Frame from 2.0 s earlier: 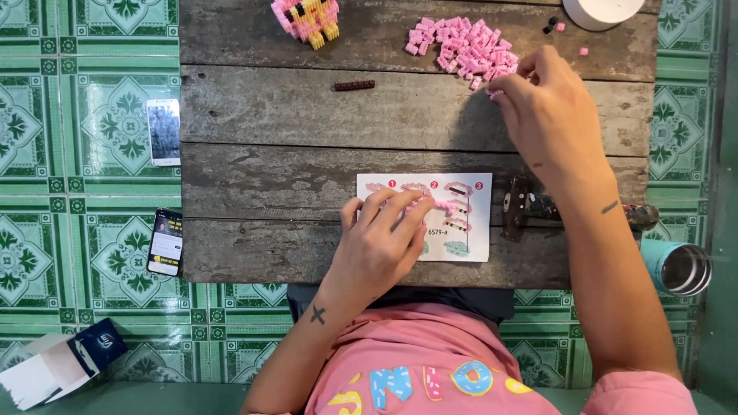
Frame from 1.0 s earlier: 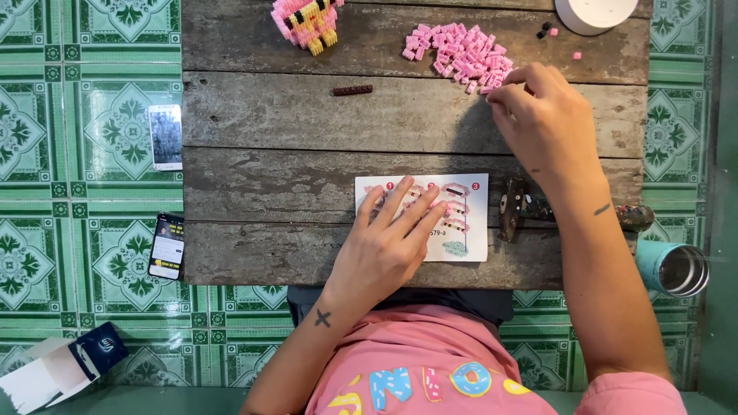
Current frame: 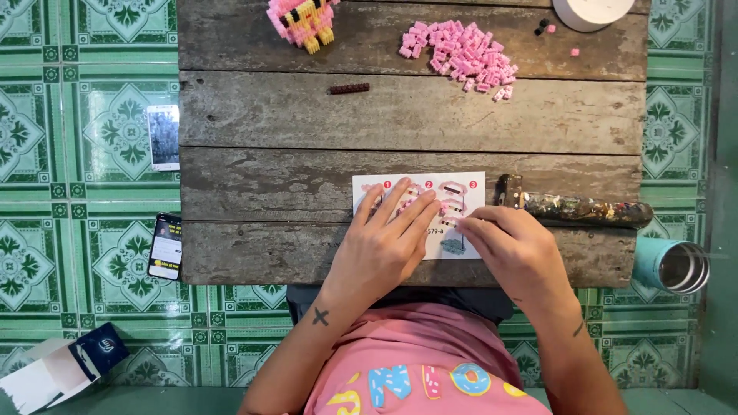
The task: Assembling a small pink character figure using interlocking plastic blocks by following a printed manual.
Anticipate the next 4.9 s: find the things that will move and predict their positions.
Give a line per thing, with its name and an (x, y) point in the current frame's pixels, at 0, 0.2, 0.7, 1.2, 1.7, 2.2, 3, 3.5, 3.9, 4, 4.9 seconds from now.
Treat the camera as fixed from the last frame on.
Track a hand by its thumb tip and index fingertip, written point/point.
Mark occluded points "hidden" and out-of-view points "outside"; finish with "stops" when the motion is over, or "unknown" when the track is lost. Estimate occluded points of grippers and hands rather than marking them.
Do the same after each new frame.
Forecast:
small pink brick: hidden hidden hidden hidden hidden hidden hidden (454, 102) (446, 135) stops
small pink brick: hidden hidden hidden hidden hidden hidden hidden hidden hidden (455, 135) (457, 226)
right hand: (470, 224)/(464, 222) (467, 226)/(460, 223) (460, 217)/(454, 216) (458, 215)/(453, 217) (460, 215)/(456, 218) (463, 219)/(456, 216) (482, 97)/(490, 72) (472, 104)/(456, 91) (453, 140)/(451, 130) (453, 142)/(447, 129) (463, 237)/(458, 234)

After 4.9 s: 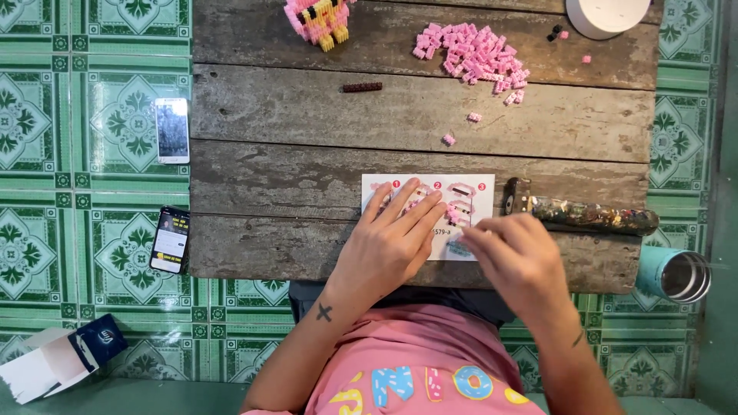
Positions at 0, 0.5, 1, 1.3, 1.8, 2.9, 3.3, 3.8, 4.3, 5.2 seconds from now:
right hand: (469, 238)/(465, 234) (478, 240)/(469, 234) (481, 244)/(474, 239) (470, 237)/(469, 234) (468, 228)/(466, 224) (466, 228)/(464, 227) (470, 228)/(470, 228) (465, 224)/(465, 225) (464, 224)/(465, 225) (532, 219)/(522, 185)

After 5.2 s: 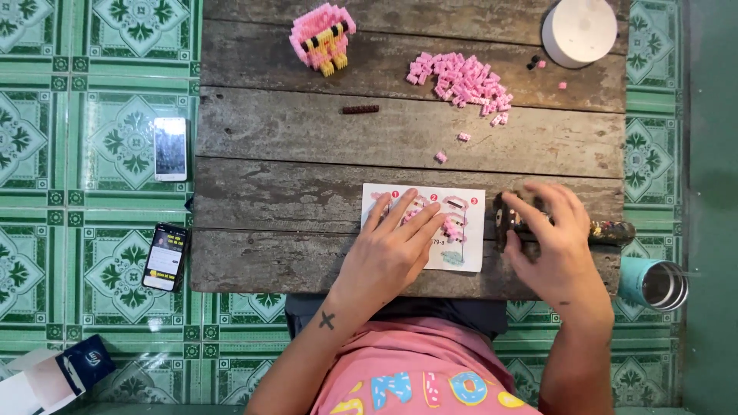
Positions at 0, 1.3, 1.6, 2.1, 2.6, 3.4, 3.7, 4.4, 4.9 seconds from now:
small pink brick: (441, 157) (441, 157) (441, 157) (448, 143) (457, 128) (463, 124) (464, 124) (467, 122) (472, 122)
small pink brick: (464, 136) hidden hidden (464, 121) (471, 119) (473, 124) (473, 123) (475, 121) (478, 120)
left hand: (426, 241)/(444, 217) outside (460, 219)/(472, 209) (442, 158)/(447, 146) (455, 131)/(458, 117) (456, 126)/(464, 111) (457, 126)/(466, 112) (459, 125)/(467, 111) (457, 128)/(465, 105)
right hand: (516, 229)/(506, 198) (467, 161)/(451, 144) (461, 147)/(450, 140) (469, 131)/(461, 120) (475, 118)/(471, 102) (473, 128)/(469, 110) (471, 130)/(468, 111) (471, 130)/(469, 111) (473, 125)/(475, 107)

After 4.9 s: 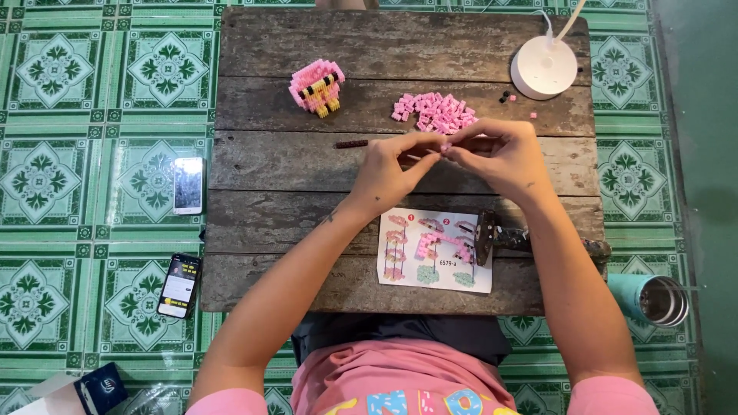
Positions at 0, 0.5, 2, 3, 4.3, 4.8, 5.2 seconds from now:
arch-shaped pink block assembly: (443, 241) (462, 249) (432, 150) (432, 150) (429, 150) (413, 145) (333, 112)
small pink brick: (445, 149) (460, 144) hidden hidden hidden hidden hidden
small pink brick: (447, 146) (463, 137) hidden hidden hidden hidden hidden
left hand: (435, 155)/(439, 135) (454, 244)/(456, 230) (444, 148)/(443, 129) (441, 147)/(441, 127) (438, 148)/(440, 128) (431, 141)/(431, 130) (350, 121)/(358, 110)
right hand: (447, 152)/(448, 136) (463, 136)/(462, 123) (451, 140)/(453, 131) (452, 139)/(453, 129) (446, 141)/(449, 130) (440, 145)/(441, 137) (418, 168)/(411, 159)

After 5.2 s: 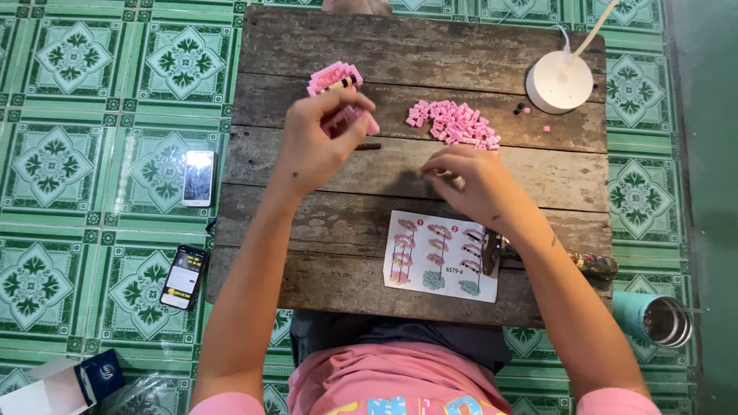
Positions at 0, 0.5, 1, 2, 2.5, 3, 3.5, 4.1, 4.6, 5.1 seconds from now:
long dark brown brick: (368, 146) (413, 160) (453, 172) (418, 179) (414, 181) (413, 181) (415, 181) (420, 183) stops
arch-shaped pink block assembly: (356, 118) (370, 176) (406, 167) (418, 167) (414, 169) (414, 169) (414, 168) (419, 168) stops
left hand: (369, 127)/(377, 117) (381, 178)/(387, 168) (412, 173)/(414, 154) (401, 188)/(409, 166) (400, 188)/(409, 167) (400, 188)/(410, 167) (399, 188)/(410, 167) (402, 189)/(410, 166) (401, 188)/(410, 166) (406, 190)/(406, 185)
right hand: (431, 176)/(426, 168) (390, 156)/(389, 152) (463, 180)/(461, 170) (433, 184)/(426, 178) (425, 191)/(416, 183) (424, 193)/(415, 183) (427, 193)/(419, 184) (443, 185)/(437, 181) stops

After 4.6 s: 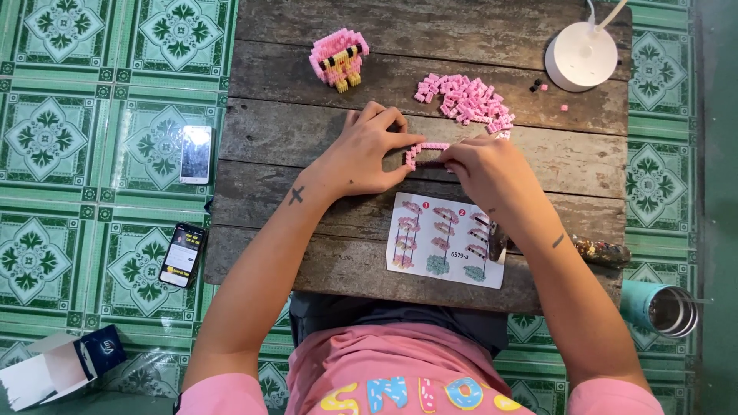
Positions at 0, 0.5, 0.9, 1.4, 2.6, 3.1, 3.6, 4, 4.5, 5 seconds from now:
pink and yellow block figure: (339, 59) (339, 59) (339, 59) (339, 59) (340, 60) (388, 98) (428, 138) stops
long dark brown brick: (431, 165) (432, 163) (432, 164) hidden (422, 160) (424, 161) (432, 137) stops
arch-shaped pink block assembly: (428, 148) (433, 146) (433, 147) (442, 149) (422, 143) (424, 143) (434, 119) stops
left hand: (408, 168)/(418, 145) (413, 170)/(414, 166) (412, 170)/(408, 169) (433, 201)/(437, 167) (337, 66)/(327, 36) (382, 108)/(375, 71) (417, 151)/(419, 102) (410, 149)/(413, 110) (407, 144)/(412, 113) (409, 148)/(412, 116)
right hand: (451, 165)/(444, 164) (448, 165)/(445, 159) (446, 162)/(442, 139) (447, 176)/(444, 153) (451, 168)/(448, 164) (453, 166)/(451, 162) (459, 145)/(461, 140) (461, 148)/(460, 138) (459, 150)/(459, 137) (459, 142)/(458, 123)

